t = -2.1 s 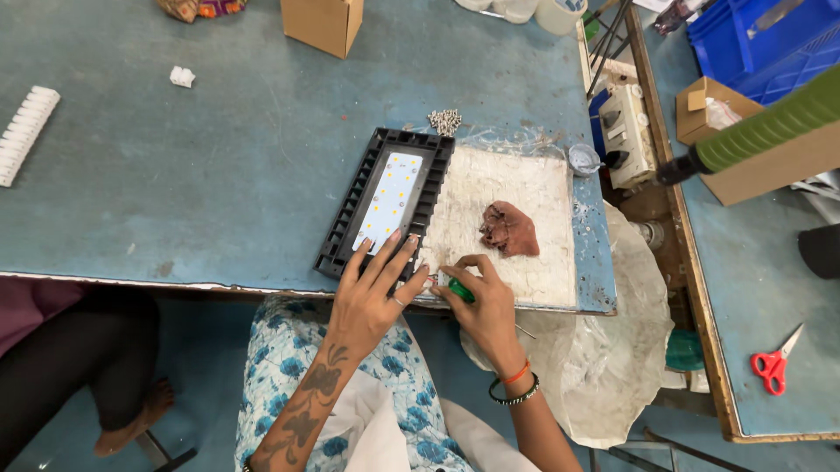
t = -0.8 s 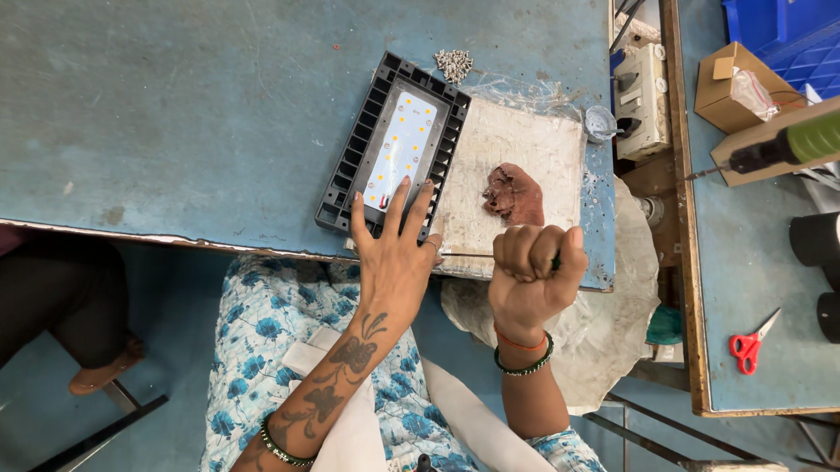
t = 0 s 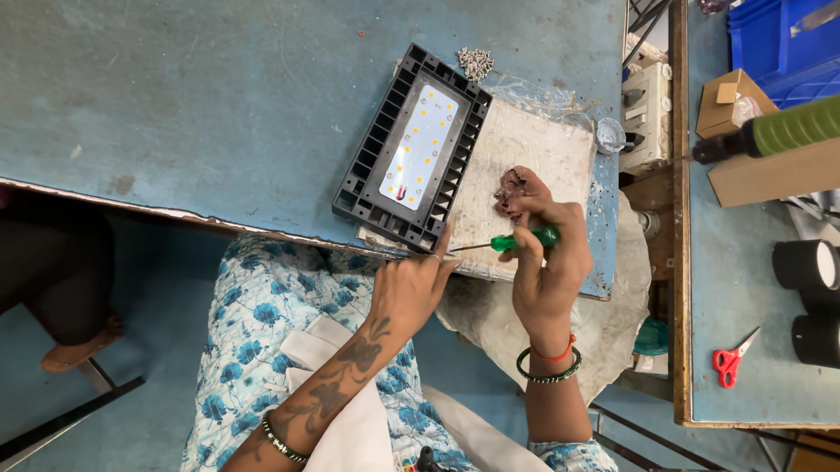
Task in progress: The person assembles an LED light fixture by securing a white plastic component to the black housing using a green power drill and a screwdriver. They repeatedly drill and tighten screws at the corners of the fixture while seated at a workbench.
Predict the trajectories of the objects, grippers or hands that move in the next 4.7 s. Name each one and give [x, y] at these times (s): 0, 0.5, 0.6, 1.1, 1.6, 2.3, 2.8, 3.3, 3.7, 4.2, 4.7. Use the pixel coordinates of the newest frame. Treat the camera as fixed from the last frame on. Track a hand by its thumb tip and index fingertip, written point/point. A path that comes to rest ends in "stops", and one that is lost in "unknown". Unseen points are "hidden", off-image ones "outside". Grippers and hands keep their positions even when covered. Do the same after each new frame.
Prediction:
green-handled screwdriver: [504, 243] [497, 246] [495, 247] [520, 245] [523, 250] [520, 258] [508, 252] [490, 256] [495, 250] [496, 247] [489, 252]
left hand: [452, 265]/[443, 226] [450, 264]/[453, 234] stops
right hand: [523, 222]/[529, 208] [519, 230]/[541, 207] [509, 241]/[531, 212] [535, 251]/[556, 215] [536, 252]/[570, 215] [529, 249]/[578, 227] [513, 245]/[550, 221] [498, 257]/[513, 217] [492, 239]/[524, 226] [505, 243]/[524, 225] [501, 255]/[525, 229]

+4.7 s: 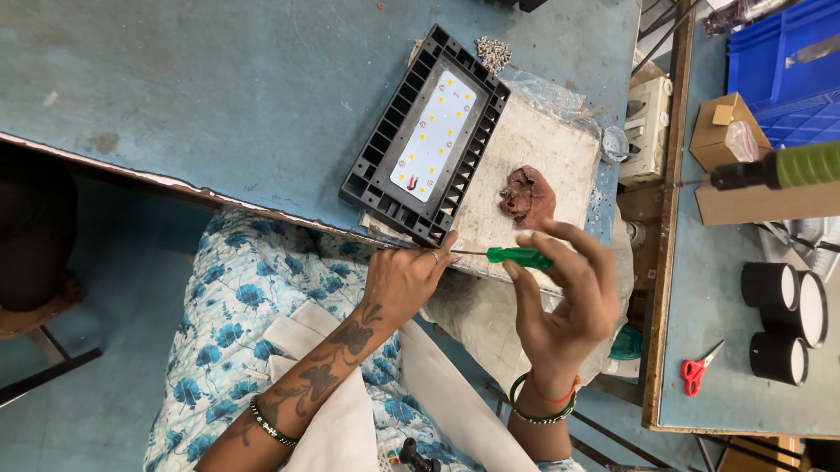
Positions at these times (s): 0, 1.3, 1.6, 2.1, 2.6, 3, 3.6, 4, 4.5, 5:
left hand: [452, 260]/[453, 231] [449, 283]/[442, 238] [456, 264]/[445, 236] [448, 270]/[442, 235] [449, 267]/[436, 250] [450, 269]/[437, 263] stops
right hand: [512, 259]/[544, 236] [522, 257]/[564, 252] [520, 259]/[562, 254] [520, 257]/[560, 250] [525, 267]/[561, 258] [528, 274]/[546, 255] [528, 275]/[546, 261] [528, 271]/[549, 254] [525, 270]/[540, 253] [527, 281]/[524, 259]

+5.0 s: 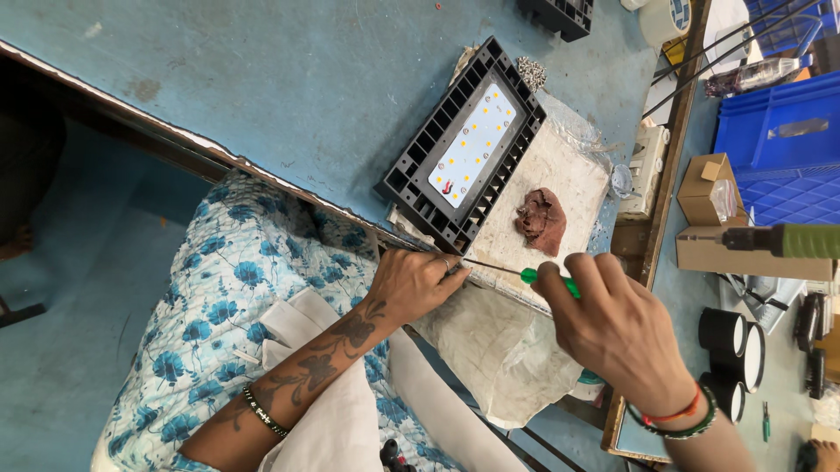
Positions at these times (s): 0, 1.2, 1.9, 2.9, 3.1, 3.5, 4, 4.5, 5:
green-handled screwdriver: [529, 275] [498, 270] [571, 274] [558, 291] [567, 292] [558, 278] [547, 276] [539, 260] [517, 259]
left hand: [465, 274]/[454, 261] [461, 270]/[452, 266] [462, 269]/[459, 246] [465, 266]/[459, 242] [465, 265]/[461, 242] [462, 267]/[459, 243] [460, 267]/[459, 244] [461, 264]/[455, 257] [462, 269]/[449, 260]
right hand: [551, 293]/[553, 272] [547, 290]/[532, 267] [570, 285]/[580, 277] [561, 302]/[564, 283] [574, 308]/[573, 285] [573, 300]/[563, 274] [569, 306]/[551, 271] [549, 267]/[567, 264] [534, 287]/[534, 269]

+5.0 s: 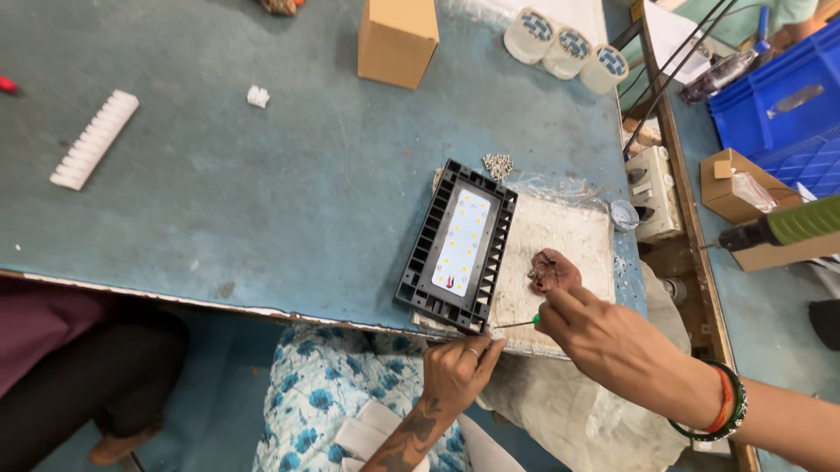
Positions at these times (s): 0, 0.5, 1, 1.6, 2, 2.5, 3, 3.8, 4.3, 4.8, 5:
green-handled screwdriver: [535, 320] [532, 320] [540, 323] [525, 326] [528, 324] [517, 334] [521, 346] [506, 329] [509, 311] [504, 314] [496, 318]
right hand: [561, 340]/[554, 324] [556, 333]/[552, 311] [580, 341]/[567, 323] [566, 345]/[547, 332] [573, 347]/[553, 324] [556, 371]/[528, 339] [555, 377]/[529, 356] [547, 347]/[540, 338] [546, 311]/[531, 290] [541, 303]/[553, 305] [537, 331]/[545, 329]

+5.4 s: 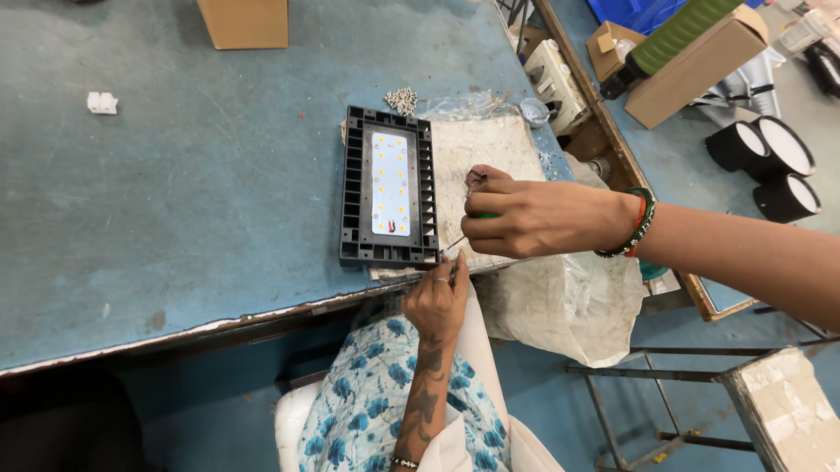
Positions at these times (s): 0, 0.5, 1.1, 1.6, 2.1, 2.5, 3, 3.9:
green-handled screwdriver: [466, 236] [468, 233] [458, 242] [455, 241] [453, 240] hidden hidden [493, 227]
small white plastic terminal connector: [451, 254] [450, 254] [448, 256] [446, 256] [444, 256] [441, 261] [437, 267] [450, 259]
left hand: [460, 254]/[450, 264] [458, 253]/[449, 265] [457, 254]/[447, 265] [457, 256]/[445, 264] [454, 254]/[443, 267] [455, 258]/[440, 275] [445, 259]/[436, 271] [444, 268]/[451, 238]
right hand: [502, 238]/[501, 231] [504, 236]/[503, 229] [494, 229]/[511, 217] [481, 221]/[499, 212] [490, 211]/[496, 203] [475, 220]/[492, 220] [490, 229]/[507, 226] [452, 273]/[450, 245]

